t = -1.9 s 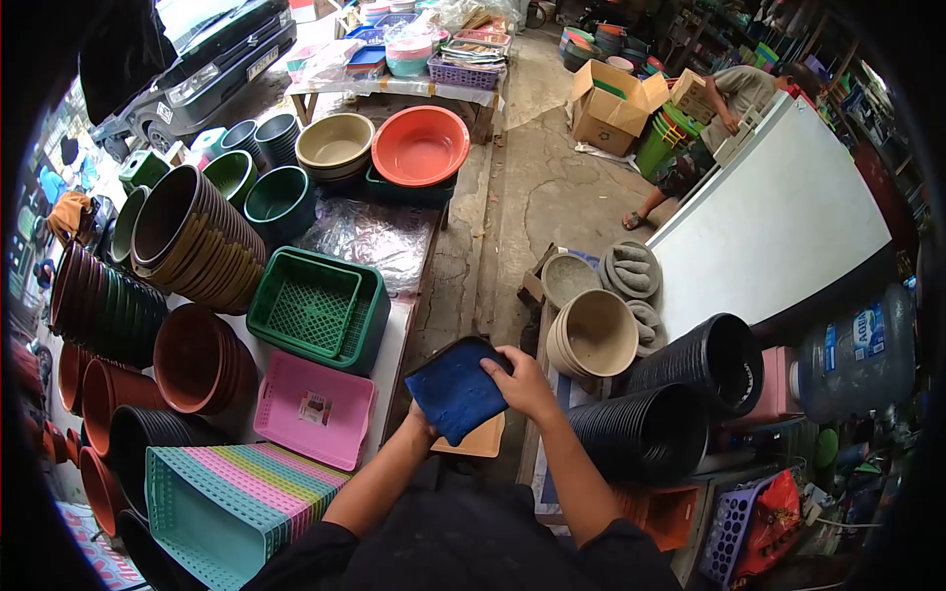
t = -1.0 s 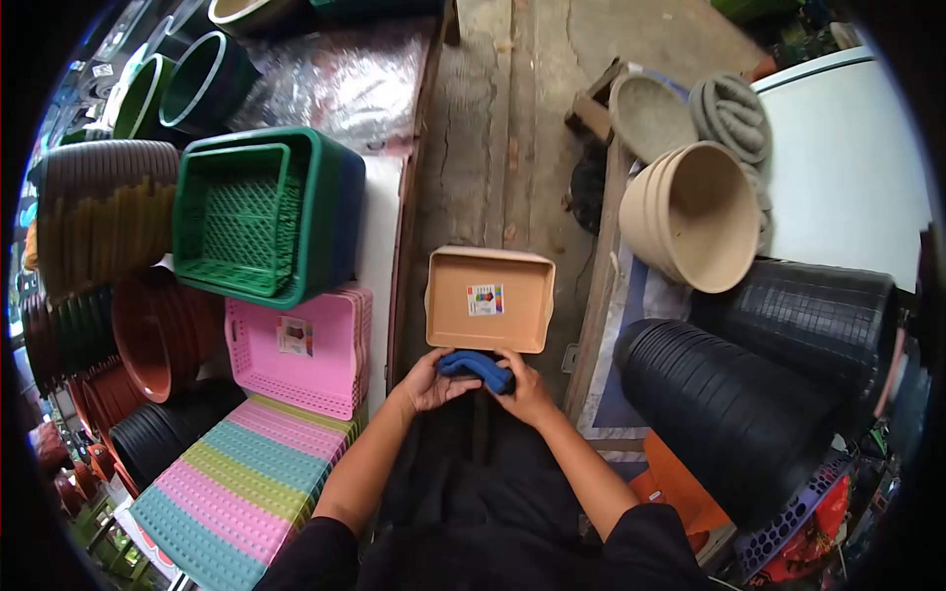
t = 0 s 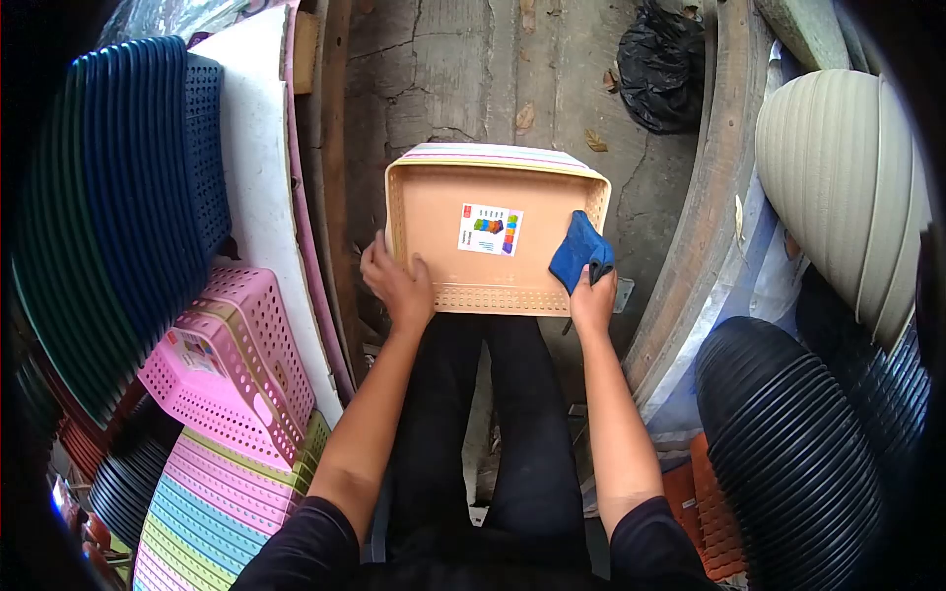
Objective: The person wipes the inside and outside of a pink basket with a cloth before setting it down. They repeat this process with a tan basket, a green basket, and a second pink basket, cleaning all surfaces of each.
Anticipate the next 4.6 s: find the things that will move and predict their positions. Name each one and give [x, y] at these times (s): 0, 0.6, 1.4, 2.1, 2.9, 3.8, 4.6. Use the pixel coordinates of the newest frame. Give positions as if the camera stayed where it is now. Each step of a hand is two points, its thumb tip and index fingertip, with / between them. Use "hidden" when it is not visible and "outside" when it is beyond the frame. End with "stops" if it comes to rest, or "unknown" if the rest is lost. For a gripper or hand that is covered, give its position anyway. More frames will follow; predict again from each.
tan plastic basket: [495, 236] [498, 237] [533, 489] hidden hidden hidden hidden
left hand: [413, 259]/[386, 237] [400, 262]/[385, 258] outside/[226, 538] unknown

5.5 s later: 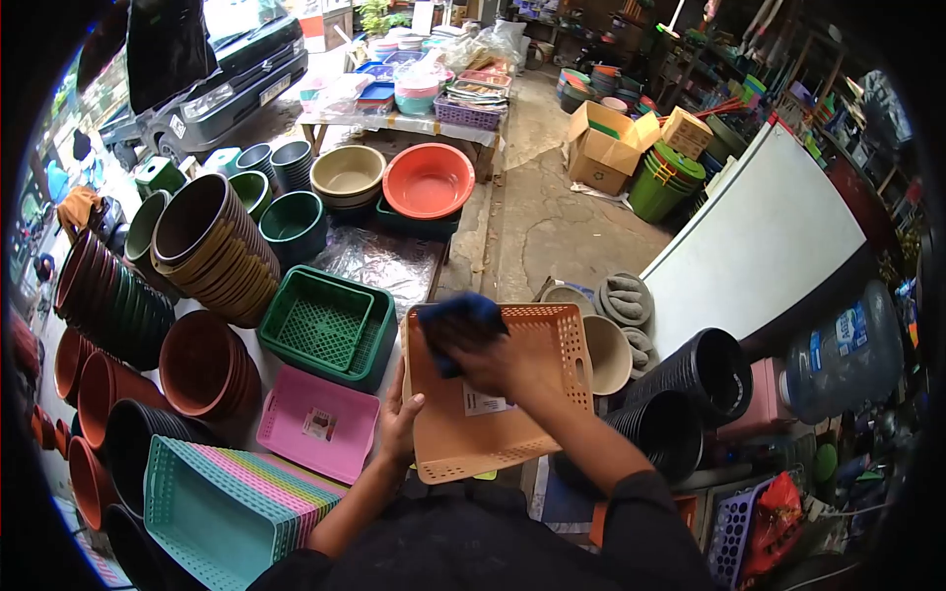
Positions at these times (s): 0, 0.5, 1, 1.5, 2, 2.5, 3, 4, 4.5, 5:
blue cloth: [460, 328] [524, 366] [395, 419] [406, 388] [533, 347] [462, 431] [472, 417] [537, 332] [454, 392] [514, 421]
tan plastic basket: [497, 389] [431, 363] [452, 350] [475, 367] [443, 376] [471, 381] [447, 440] [470, 414] [450, 403] [466, 372]
left hand: [420, 398]/[407, 358] [361, 383]/[351, 351] [374, 419]/[389, 390] [403, 410]/[383, 365] [377, 413]/[367, 377] [398, 401]/[421, 392] [440, 442]/[420, 439] [406, 424]/[416, 441] [408, 363]/[444, 371] [397, 377]/[422, 369]
right hand: [463, 365]/[440, 324] [505, 397]/[510, 376] [387, 464]/[364, 412] [422, 379]/[411, 363] [531, 370]/[537, 334] [453, 453]/[435, 430] [483, 443]/[471, 403] [529, 360]/[532, 336] [444, 455]/[432, 406] [487, 466]/[504, 422]

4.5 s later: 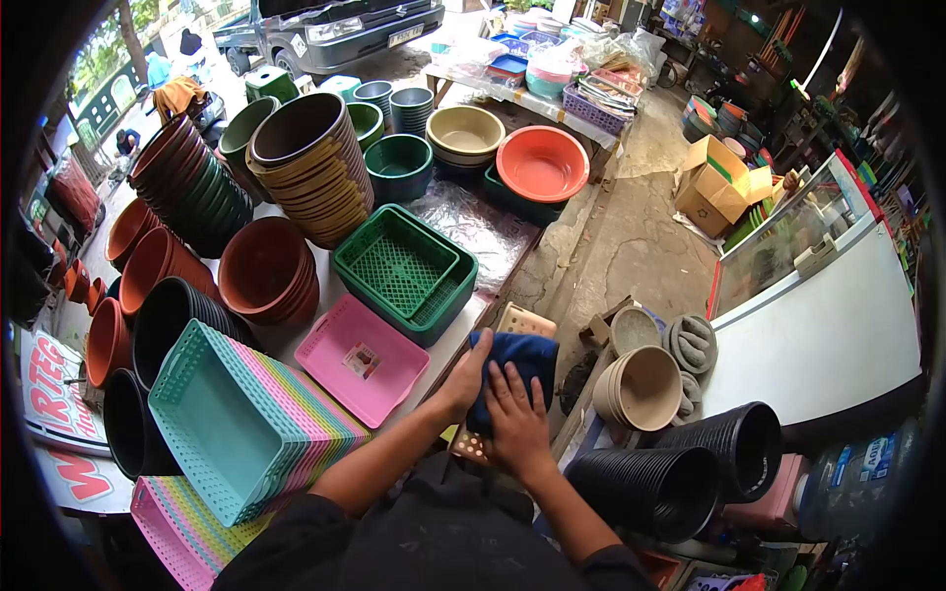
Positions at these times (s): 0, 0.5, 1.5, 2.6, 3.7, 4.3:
blue cloth: [513, 375] [557, 424] [604, 340] [522, 423] [536, 404] [427, 385]
tan plastic basket: [506, 384] [527, 359] [505, 414] [531, 372] [442, 342] [353, 360]
left hand: [480, 331]/[511, 351] [461, 342]/[488, 342] [439, 377]/[462, 375] [457, 343]/[485, 341] [490, 430]/[505, 403] [410, 399]/[409, 379]
right hand: [479, 433]/[487, 381] [514, 458]/[547, 421] [592, 355]/[595, 345] [521, 464]/[526, 423] [547, 387]/[520, 375] [423, 382]/[422, 382]

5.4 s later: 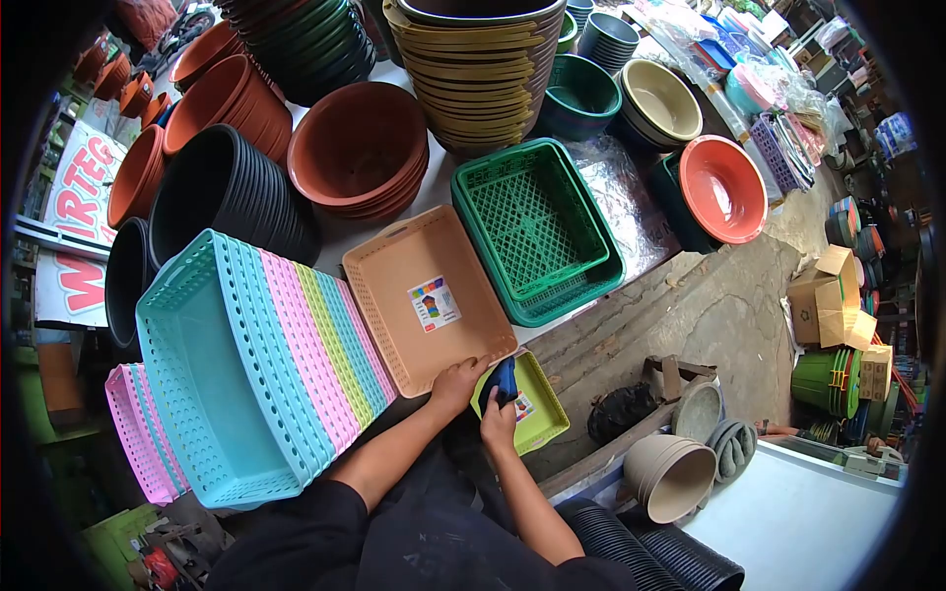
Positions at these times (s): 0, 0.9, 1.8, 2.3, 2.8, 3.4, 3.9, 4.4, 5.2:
blue cloth: [500, 383] [519, 439] [526, 446] [532, 443] [532, 443] [551, 430] [480, 383] [487, 400] [520, 507]
lime green plastic basket: [525, 403] [525, 403] [525, 408] [526, 406] [526, 407] [523, 405] [524, 403] [538, 400] [587, 470]
left hand: [475, 376]/[486, 357] [478, 377]/[478, 363] [488, 376]/[486, 365] [488, 375]/[485, 367] [491, 375]/[489, 366] [491, 366]/[490, 362] [481, 368]/[481, 366] [485, 368]/[484, 368] [515, 507]/[543, 431]
right hand: [494, 388]/[496, 388] [530, 437]/[526, 439] [538, 444]/[541, 448] [547, 443]/[537, 449] [544, 442]/[537, 450] [541, 431]/[546, 431] [493, 365]/[493, 374] [498, 381]/[500, 389] [534, 479]/[537, 476]

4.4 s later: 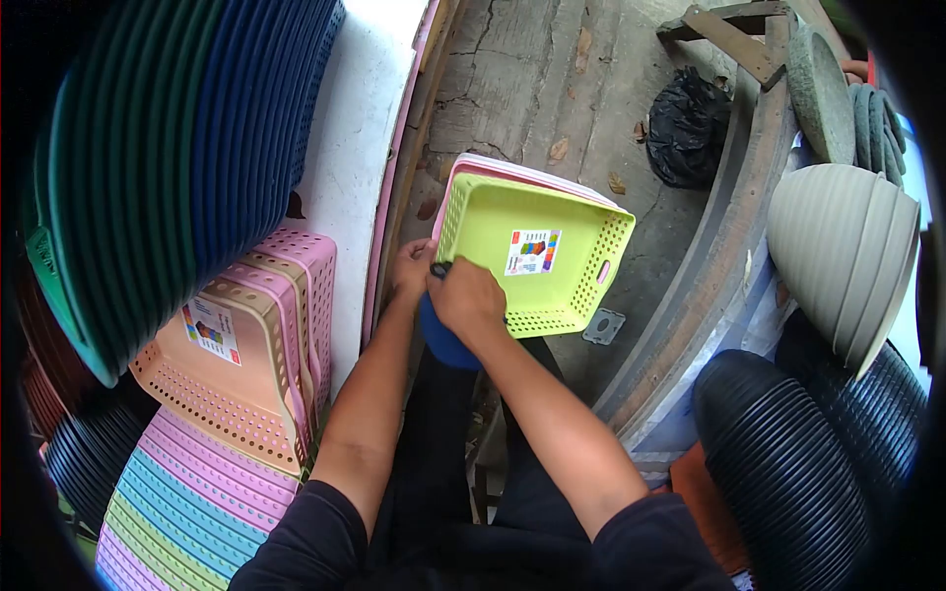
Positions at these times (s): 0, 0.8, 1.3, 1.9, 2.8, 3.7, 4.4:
blue cloth: [448, 328] outside hidden hidden hidden hidden hidden
lime green plastic basket: [532, 256] [648, 569] outside hidden hidden hidden hidden
left hand: [431, 243]/[434, 242] outside unknown
right hand: [435, 280]/[457, 282] outside unknown

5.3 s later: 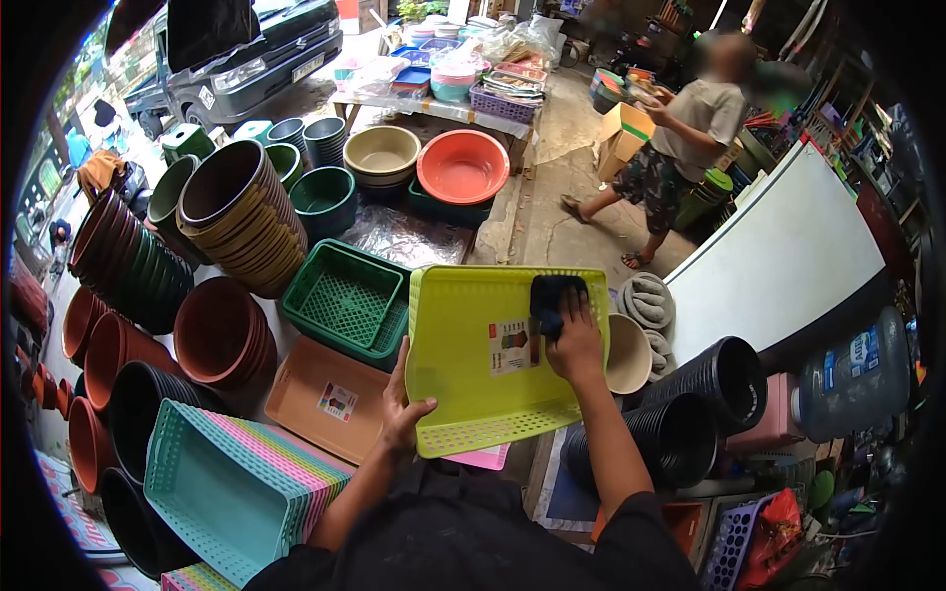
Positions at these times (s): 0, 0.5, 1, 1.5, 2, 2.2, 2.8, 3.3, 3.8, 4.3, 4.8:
blue cloth: [557, 303] [473, 406] [449, 364] [455, 329] [522, 331] [502, 373] [544, 393] [553, 372] [604, 305] [497, 326] [460, 402]
lime green plastic basket: [506, 355] [496, 349] [507, 368] [490, 378] [459, 347] [442, 334] [507, 364] [515, 377] [509, 359] [490, 359] [437, 304]
left hand: [434, 407]/[415, 344] [442, 393]/[405, 341] [447, 409]/[414, 358] [434, 416]/[402, 364] [400, 393]/[369, 344] [381, 375]/[352, 334] [478, 436]/[447, 413] [477, 372]/[439, 387] [438, 371]/[414, 394] [417, 350]/[439, 370] [396, 316]/[417, 317]
right hand: [550, 340]/[565, 296] [475, 431]/[480, 411] [451, 344]/[426, 345] [469, 364]/[446, 324] [524, 373]/[519, 341] [504, 407]/[498, 378] [565, 403]/[548, 390] [529, 435]/[540, 351] [594, 312]/[589, 302] [481, 381]/[468, 307] [442, 456]/[425, 417]

